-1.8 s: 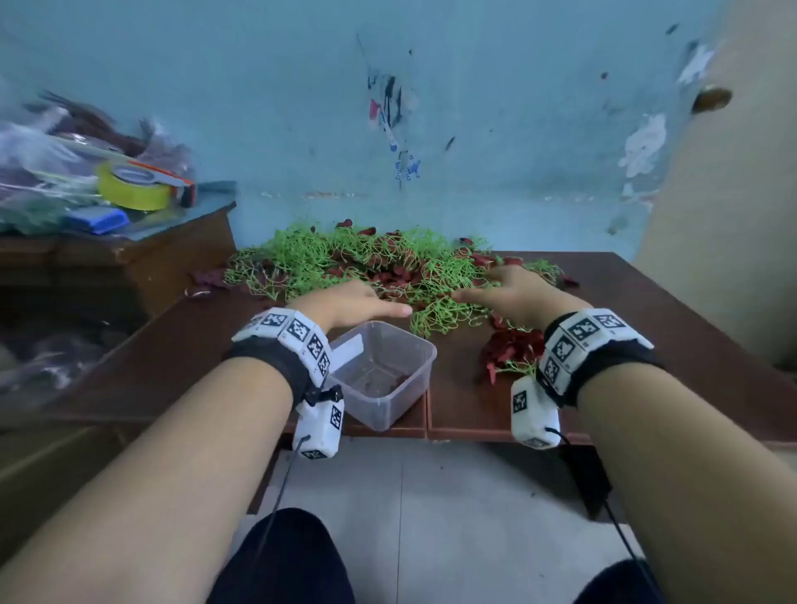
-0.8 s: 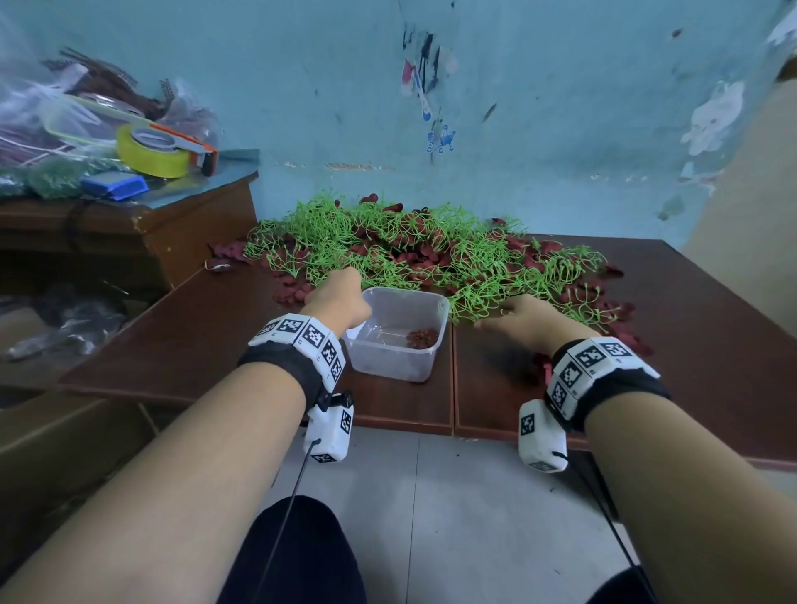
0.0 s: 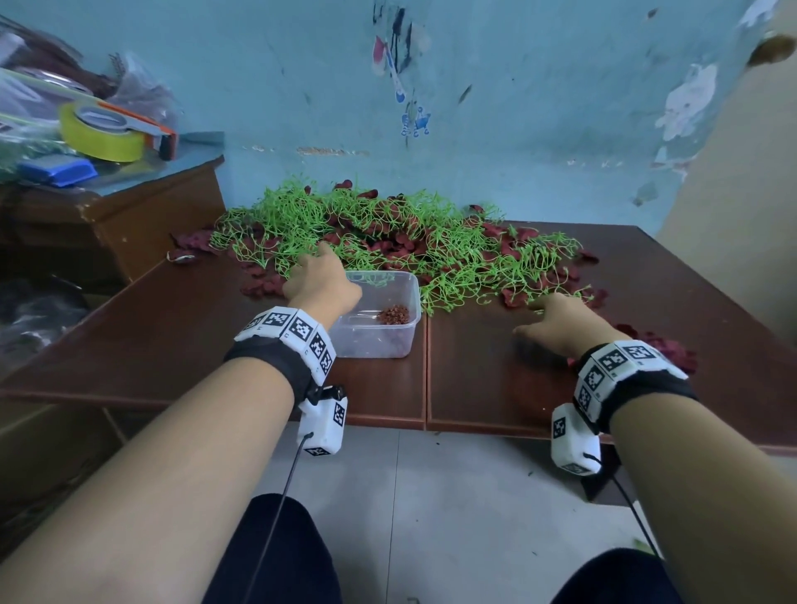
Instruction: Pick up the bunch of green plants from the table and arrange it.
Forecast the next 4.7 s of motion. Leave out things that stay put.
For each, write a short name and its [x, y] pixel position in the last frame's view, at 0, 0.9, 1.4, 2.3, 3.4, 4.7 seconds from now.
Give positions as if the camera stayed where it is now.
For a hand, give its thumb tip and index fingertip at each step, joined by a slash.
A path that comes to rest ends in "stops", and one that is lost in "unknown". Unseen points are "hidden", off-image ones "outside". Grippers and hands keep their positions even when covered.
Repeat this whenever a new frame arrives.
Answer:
bunch of dark red flowers on green stems: [648, 352] [732, 366] stops
left hand: [345, 291]/[321, 253] [424, 275]/[413, 261] [469, 282]/[478, 269] [463, 312]/[463, 293] [470, 312]/[465, 290] [445, 280]/[422, 260]
right hand: [509, 331]/[529, 310] [540, 304]/[549, 305] [559, 304]/[568, 295] [577, 320]/[574, 312] [563, 296]/[556, 298] [531, 307]/[529, 276]

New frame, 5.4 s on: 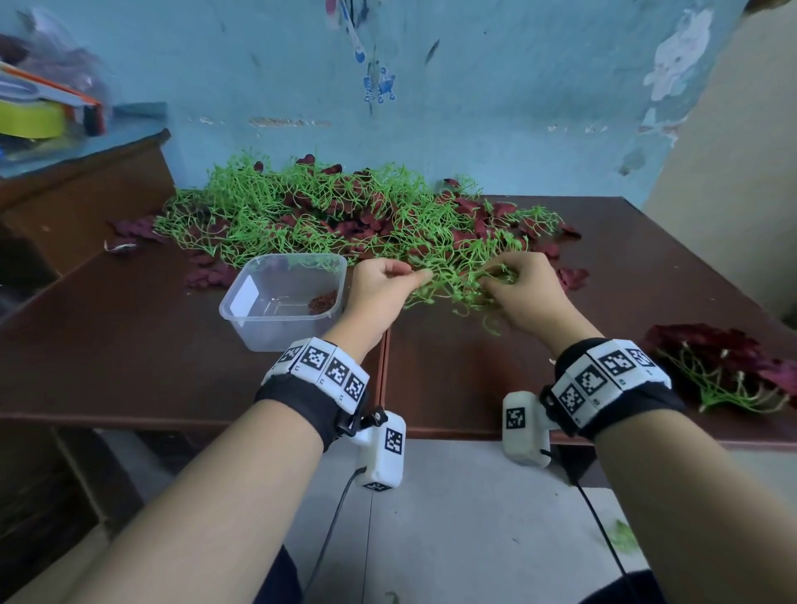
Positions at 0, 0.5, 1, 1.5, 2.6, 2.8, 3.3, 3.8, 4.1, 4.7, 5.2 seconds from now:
green plastic plant sprig: [448, 280] [446, 291] [437, 313] [409, 296] [421, 321] [419, 320] [418, 321] [433, 322] [431, 321] [430, 323] [433, 316]
left hand: [432, 268]/[416, 271] [443, 289]/[441, 279] [442, 292]/[436, 288] [402, 290]/[405, 272] [416, 305]/[413, 311] [411, 309]/[412, 310] [388, 307]/[403, 306] [412, 305]/[413, 310] [410, 311]/[418, 305] [411, 309]/[414, 309] [402, 295]/[407, 296]
right hand: [481, 279]/[479, 278] [472, 277]/[469, 278] [452, 311]/[461, 281] [492, 290]/[488, 292] [442, 294]/[429, 289] [435, 291]/[423, 291] [418, 313]/[415, 302] [453, 325]/[445, 318] [445, 308]/[439, 302] [438, 310]/[431, 308] [445, 306]/[443, 304]

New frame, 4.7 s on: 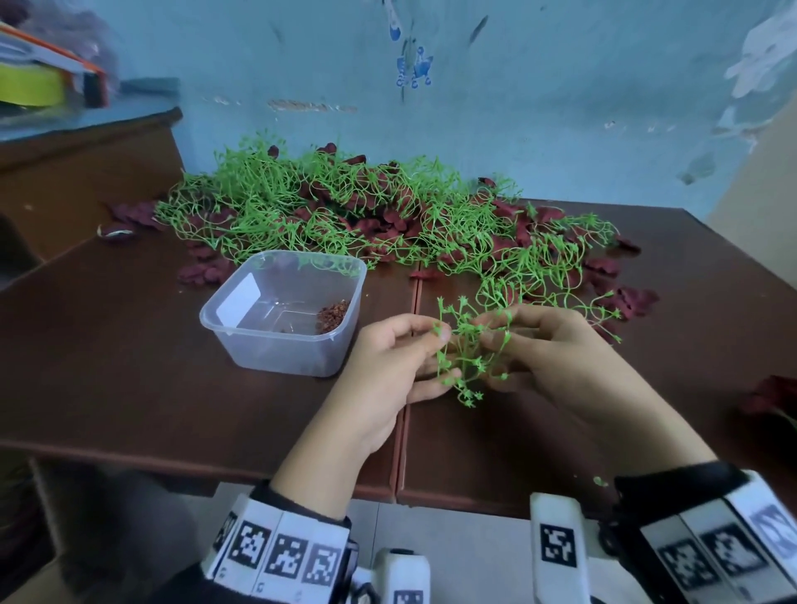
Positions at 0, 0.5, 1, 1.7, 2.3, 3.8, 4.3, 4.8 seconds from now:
green plastic plant sprig: [468, 350] [474, 343] [456, 373] [450, 380] [473, 363] [441, 342] [456, 351] [460, 349]
dark red fabric flower: hidden hidden [592, 343] [592, 343] [592, 343] hidden hidden [533, 354]
left hand: [447, 331]/[450, 333] [439, 314]/[444, 316] [427, 339]/[431, 326] [438, 346]/[456, 342] [444, 351]/[440, 318] [429, 350]/[427, 356] [445, 360]/[448, 362] [454, 356]/[450, 359]
right hand: [482, 336]/[473, 331] [492, 331]/[490, 328] [485, 362]/[495, 358] [467, 351]/[463, 355] [494, 334]/[480, 331] [508, 349]/[504, 342] [557, 356]/[544, 368] [533, 350]/[542, 359]

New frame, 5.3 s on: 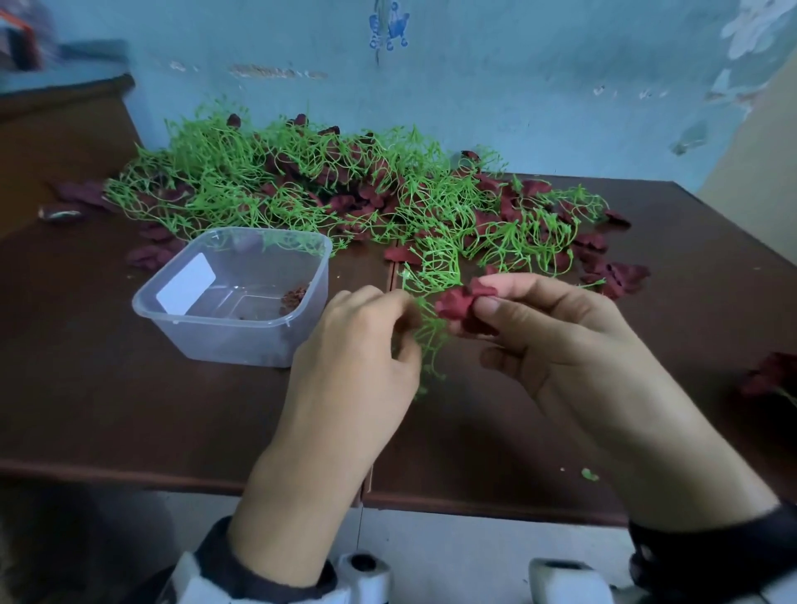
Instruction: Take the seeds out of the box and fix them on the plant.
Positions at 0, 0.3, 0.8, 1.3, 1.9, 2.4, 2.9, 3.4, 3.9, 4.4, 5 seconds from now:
clear plastic box of seeds: [234, 295] [234, 295] [234, 295] [234, 295] [211, 311] [220, 317] [214, 320] [194, 325] stops
green plastic plant sprig: [426, 336] [420, 338] [396, 329] [368, 312] stops
dark red fabric flower: [464, 305] [471, 314] [442, 307] [406, 362] [365, 378] [363, 368] [374, 369] [402, 332] [430, 329] [404, 339] [408, 340]
left hand: [408, 334]/[418, 328] [412, 325]/[415, 327] [393, 308]/[408, 309] [280, 302]/[265, 334] [272, 366]/[285, 365] [274, 322]/[265, 333] [292, 303]/[253, 302] [307, 277]/[296, 245] [424, 363]/[425, 360] [412, 357]/[413, 345] [406, 356]/[407, 346]
right hand: [488, 311]/[477, 292] [481, 316]/[490, 298] [463, 304]/[474, 305] [424, 352]/[435, 324] [388, 372]/[392, 375] [383, 359]/[384, 363] [392, 364]/[393, 368] [420, 328]/[426, 332] [430, 344]/[437, 334] [420, 348]/[412, 345] [429, 348]/[420, 337]

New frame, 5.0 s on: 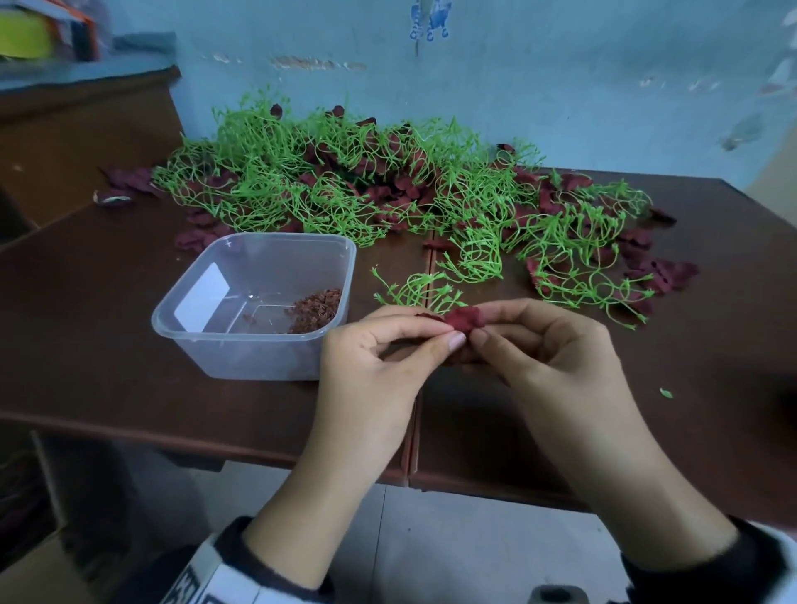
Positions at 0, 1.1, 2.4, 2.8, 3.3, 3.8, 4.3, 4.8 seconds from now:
dark red fabric flower: [463, 324] [470, 339] [455, 336] [456, 336] [469, 326] [458, 318] [467, 330] [480, 327]
left hand: [455, 342]/[457, 331] [466, 351]/[422, 333] [457, 346]/[444, 335] [471, 368]/[448, 344] [455, 339]/[455, 334] [444, 332]/[445, 308] [454, 336]/[470, 323] [460, 341]/[478, 321]
right hand: [478, 334]/[470, 323] [486, 333]/[474, 341] [472, 342]/[474, 350] [469, 348]/[459, 355] [492, 335]/[479, 346] [480, 352]/[473, 339] [478, 348]/[472, 333] [484, 337]/[489, 332]

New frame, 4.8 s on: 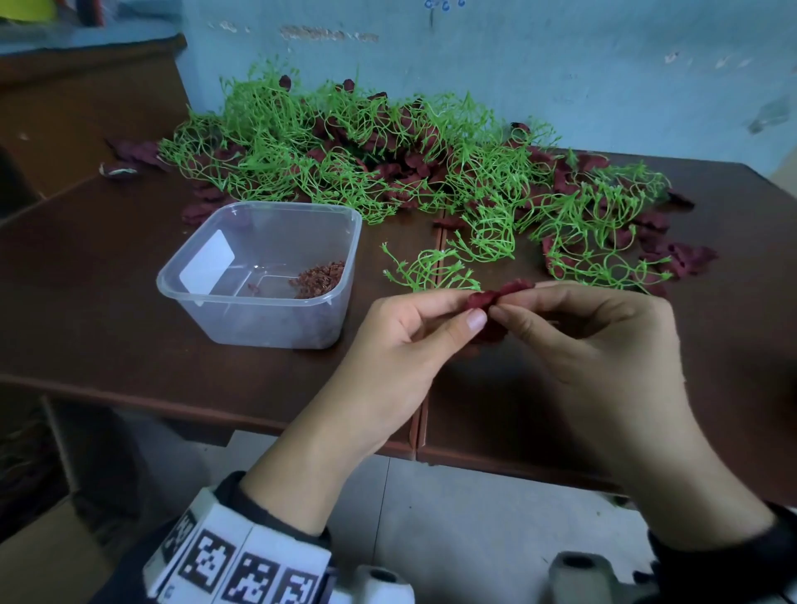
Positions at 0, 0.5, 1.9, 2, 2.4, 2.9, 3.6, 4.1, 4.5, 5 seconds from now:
clear plastic box of seeds: [263, 271] [263, 271] [251, 263] [261, 264] [262, 262] [261, 261] [265, 296] stops
dark red fabric flower: [493, 303] [493, 317] [454, 352] [453, 355] [454, 354] [454, 355] [486, 330] [533, 323] [532, 328] [532, 329]
left hand: [472, 316]/[491, 298] [473, 317]/[490, 318] [300, 328]/[319, 325] [301, 324]/[315, 330] [336, 332]/[318, 330] [324, 329]/[316, 338] [414, 236]/[438, 218] [488, 331]/[498, 327] [475, 362]/[487, 357] [488, 326]/[488, 325]
right hand: [498, 312]/[503, 307] [491, 318]/[512, 298] [464, 347]/[451, 346] [461, 347]/[448, 349] [460, 349]/[447, 351] [461, 351]/[448, 352] [489, 326]/[480, 321] [529, 322]/[530, 321] stops

